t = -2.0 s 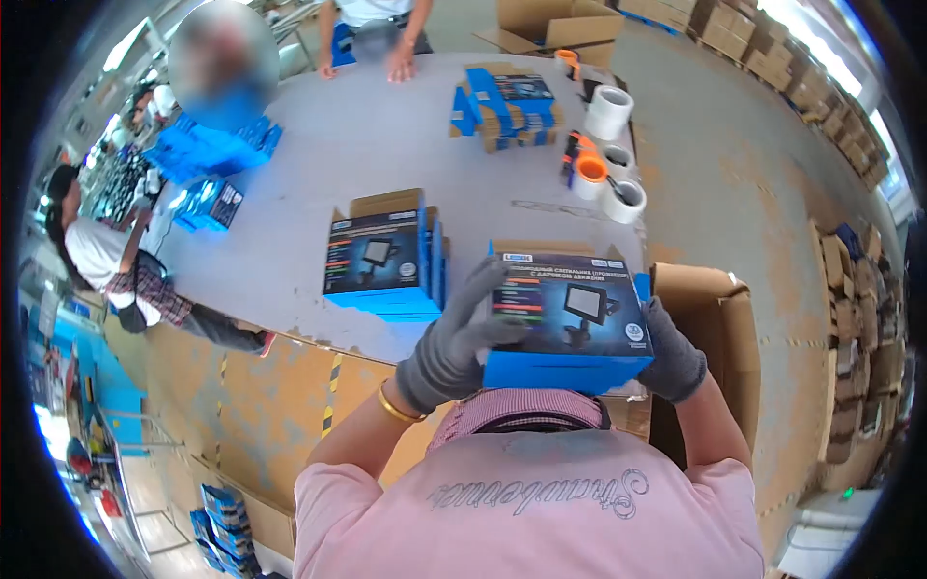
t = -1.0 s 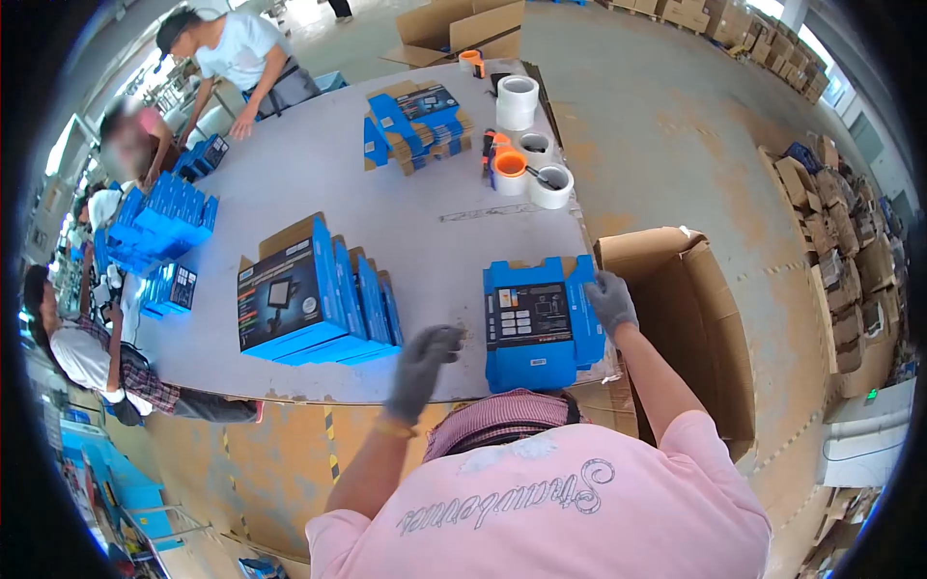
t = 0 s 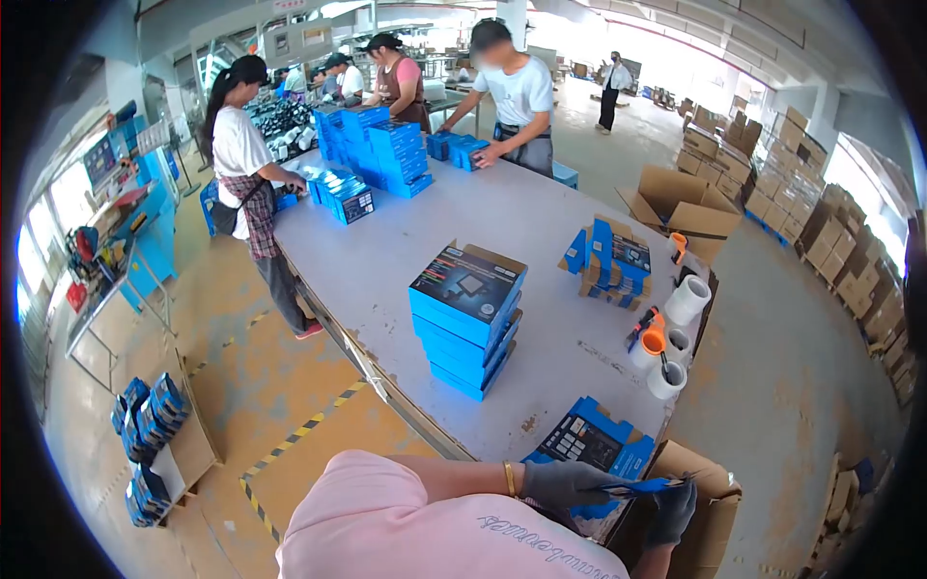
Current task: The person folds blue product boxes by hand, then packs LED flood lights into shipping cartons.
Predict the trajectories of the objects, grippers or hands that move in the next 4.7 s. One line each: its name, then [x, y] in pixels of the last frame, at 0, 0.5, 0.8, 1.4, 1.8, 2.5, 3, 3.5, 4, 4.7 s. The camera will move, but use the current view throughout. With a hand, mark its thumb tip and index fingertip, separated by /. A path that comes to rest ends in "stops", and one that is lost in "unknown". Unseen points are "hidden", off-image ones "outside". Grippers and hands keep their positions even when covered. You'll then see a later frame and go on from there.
blue flood light box: [632, 488] [634, 475] [604, 471] [584, 488] [589, 492] [582, 493] [585, 442] [461, 266] stops
blue flood light box: [587, 439] [587, 439] [587, 439] [587, 439] [587, 439] [587, 439] [587, 439] [587, 439] [587, 455] [605, 462]
left hand: [604, 504]/[631, 486] [592, 497]/[625, 448] [584, 471]/[601, 414] [600, 461]/[615, 443] [609, 457]/[626, 453] [607, 478]/[621, 461] [547, 450]/[583, 383] [414, 254]/[421, 228] [530, 407]/[540, 409] [582, 435]/[576, 430]
right hand: [686, 483]/[684, 473] [667, 480]/[674, 459] [649, 481]/[659, 455] [644, 492]/[649, 462] [651, 492]/[644, 474] [619, 503]/[629, 472] [596, 493]/[643, 427] [488, 313]/[471, 277] [640, 459]/[653, 451] [632, 480]/[642, 480]

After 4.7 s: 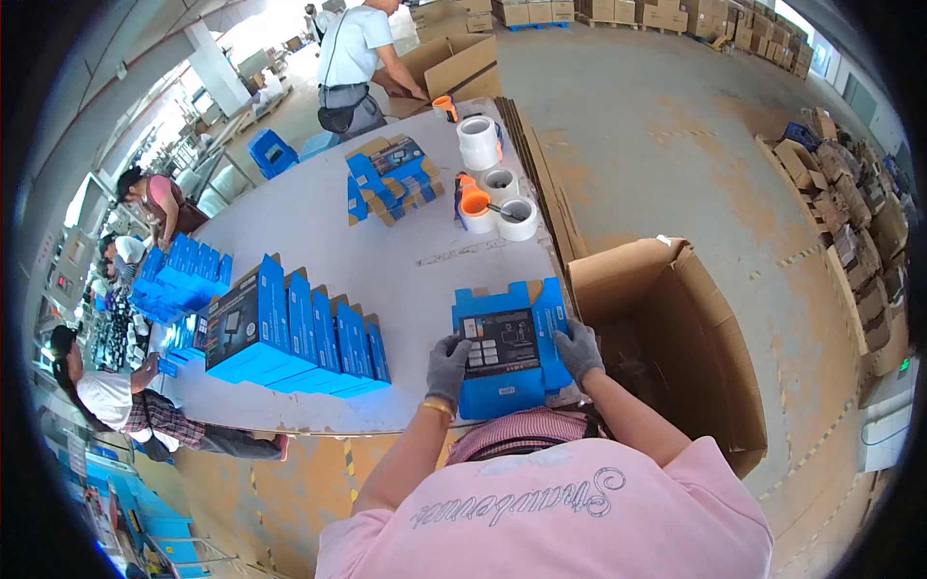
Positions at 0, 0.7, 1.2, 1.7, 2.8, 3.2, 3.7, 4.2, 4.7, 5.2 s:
blue flood light box: [249, 324] [249, 324] [249, 324] [249, 324] [249, 324] [249, 324] [257, 333] [216, 338] [195, 337] [195, 337]
blue flood light box: [507, 347] [508, 365] [488, 398] [492, 409] [409, 321] [389, 335] [393, 340] [346, 358] [334, 363] [334, 363]
stack of blue product boxes: [340, 347] [340, 347] [340, 347] [340, 347] [340, 347] [340, 347] [336, 377] [297, 354] [270, 354] [270, 354]
left hand: [470, 341]/[466, 339] [483, 387]/[439, 318] [451, 384]/[458, 353] [454, 374]/[470, 360] [349, 374]/[371, 369] [307, 403]/[321, 398] [314, 382]/[328, 373] [286, 390]/[290, 379] [286, 416]/[293, 417] [477, 376]/[469, 346]
right hand: [555, 333]/[569, 321] [562, 350]/[554, 332] [537, 369]/[525, 325] [528, 369]/[512, 356] [470, 355]/[459, 276] [431, 356]/[409, 343] [413, 356]/[421, 322] [369, 380]/[370, 355] [403, 346]/[410, 328] [536, 305]/[566, 294]

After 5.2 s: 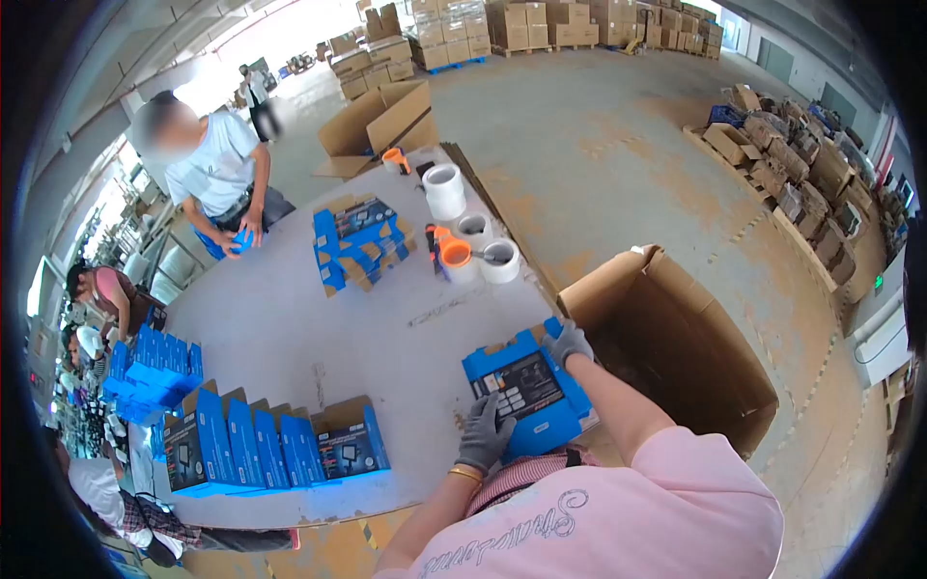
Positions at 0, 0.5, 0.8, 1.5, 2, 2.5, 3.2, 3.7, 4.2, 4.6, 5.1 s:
blue flood light box: [526, 391] [534, 388] [530, 389] [566, 382] [564, 409] [566, 422] [565, 436] [565, 433] [542, 425] [447, 515] [348, 450]
left hand: [512, 421]/[494, 395] [518, 416]/[497, 394] [504, 401]/[488, 398] [547, 406]/[510, 361] [550, 439]/[516, 395] [511, 401]/[523, 385] [526, 416]/[534, 403] [544, 425]/[533, 392] [506, 490]/[500, 443] [431, 572]/[389, 513] [346, 500]/[325, 484]
right hand: [544, 339]/[567, 322] [541, 336]/[563, 319] [545, 337]/[559, 320] [609, 332]/[591, 309] [590, 370]/[573, 332] [594, 379]/[572, 345] [582, 386]/[562, 379] [574, 414]/[556, 385] [574, 358]/[550, 378] [455, 478]/[441, 456] [355, 464]/[374, 436]

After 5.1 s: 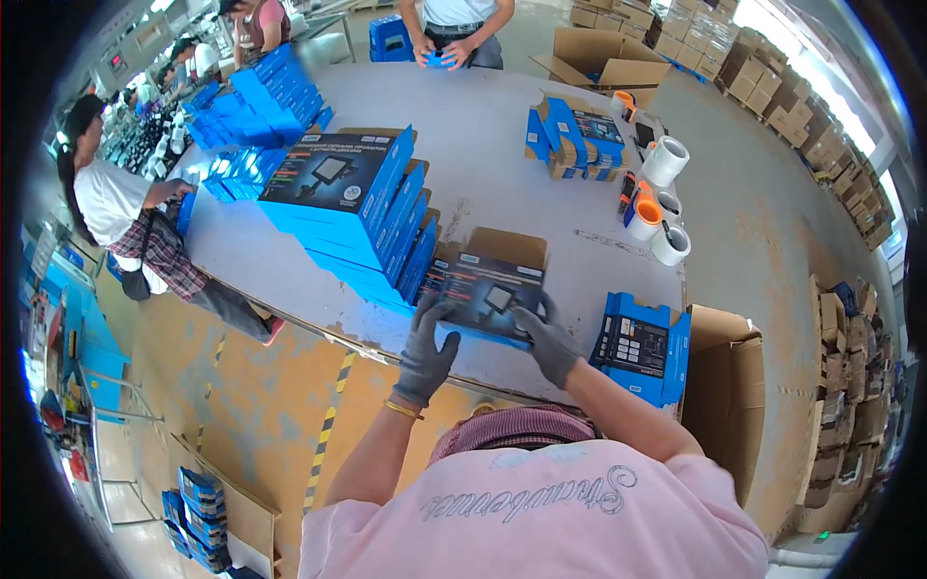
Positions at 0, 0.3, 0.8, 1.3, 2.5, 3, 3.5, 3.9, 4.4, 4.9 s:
blue flood light box: [492, 292] [456, 282] [449, 279] stops
blue flood light box: [640, 347] [640, 347] [640, 347] [640, 347] [640, 347] [640, 347] [645, 354] [652, 351] [725, 368] [732, 374]
left hand: [452, 338]/[447, 309] [448, 348]/[445, 313] [632, 381]/[626, 345] [717, 384]/[719, 374] [723, 389]/[726, 385] [686, 324]/[686, 307] [621, 344]/[609, 331] [639, 342]/[623, 332] [715, 401]/[720, 378] [707, 411]/[728, 368]
right hand: [517, 310]/[529, 297] [465, 302]/[475, 289] [587, 283]/[601, 269] [690, 304]/[703, 284] [735, 329]/[729, 322] [644, 425]/[645, 417] [686, 350]/[689, 343] [688, 346]/[690, 343] [747, 347]/[739, 340] [752, 364]/[757, 337]

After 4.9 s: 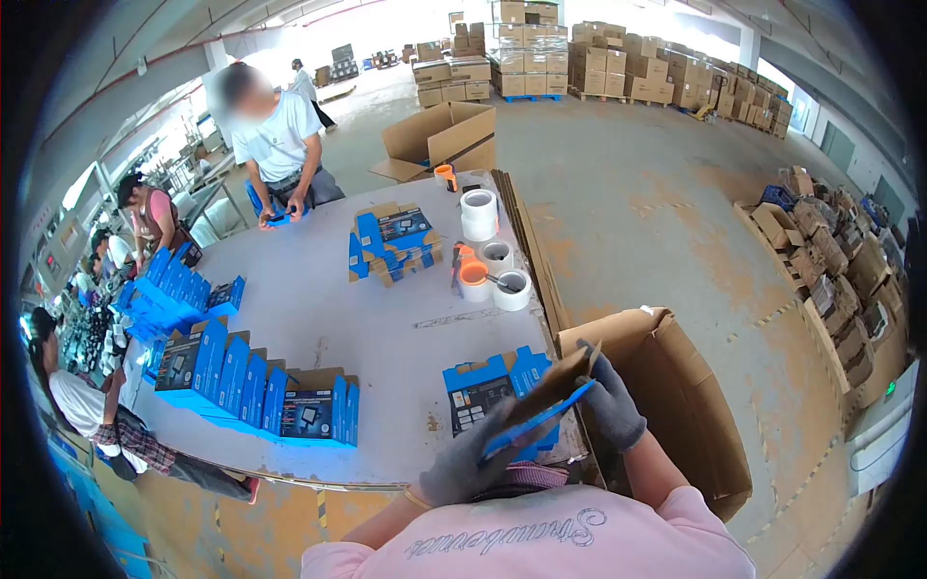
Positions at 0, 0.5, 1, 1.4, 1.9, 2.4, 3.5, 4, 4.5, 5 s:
blue flood light box: [543, 405] [512, 421] [507, 443] [507, 444] [509, 445] [506, 440] [338, 430] [297, 411] stops
left hand: [513, 458]/[514, 407] [498, 448]/[462, 392] [471, 417]/[482, 395] [485, 407]/[497, 394] [472, 437]/[480, 423] [488, 421]/[480, 412] [306, 454]/[285, 404] [281, 450]/[260, 428] [453, 422]/[451, 415] [477, 412]/[462, 408]
right hand: [577, 380]/[580, 346] [559, 395]/[555, 355] [545, 414]/[544, 366] [538, 408]/[525, 394] [537, 412]/[529, 392] [531, 413]/[523, 406] [384, 443]/[351, 394] [326, 440]/[302, 426] [540, 386]/[550, 373] [552, 372]/[549, 379]

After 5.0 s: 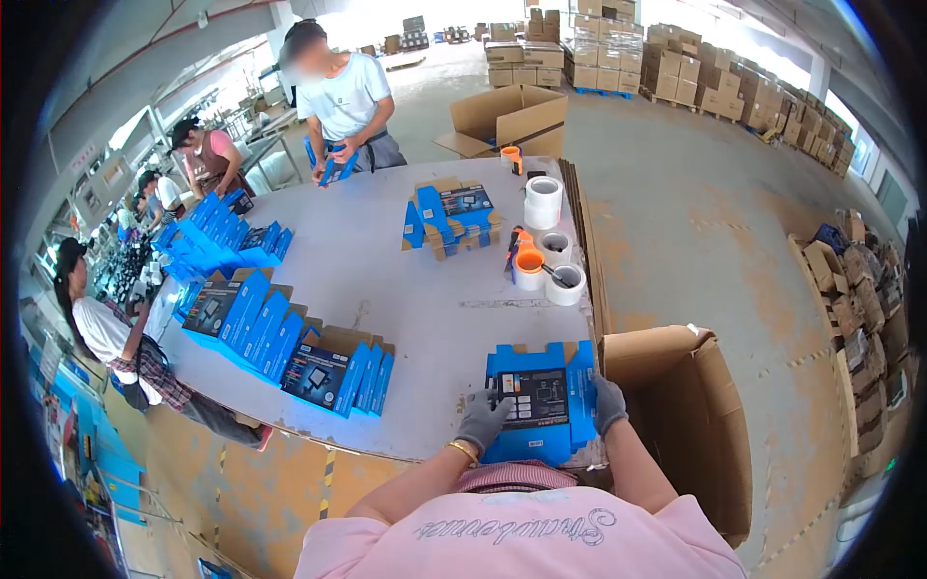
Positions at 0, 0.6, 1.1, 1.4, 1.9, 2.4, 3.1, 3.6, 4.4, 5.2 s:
blue flood light box: [539, 401] [580, 405] [522, 422] [522, 435] [521, 441] [522, 439] [520, 446] [523, 440] [331, 355] [310, 358]
left hand: [511, 404]/[496, 396] [551, 448]/[559, 401] [489, 424]/[480, 372] [485, 440]/[487, 392] [501, 419]/[506, 371] [504, 408]/[512, 382] [491, 408]/[510, 409] [513, 418]/[519, 397] [279, 392]/[282, 378] [485, 418]/[486, 409]
right hand: [593, 376]/[587, 382] [611, 388]/[617, 365] [578, 382]/[571, 358] [569, 407]/[568, 375] [573, 413]/[570, 381] [572, 398]/[557, 385] [567, 418]/[558, 415] [545, 418]/[541, 403] [342, 368]/[364, 326] [580, 394]/[588, 386]

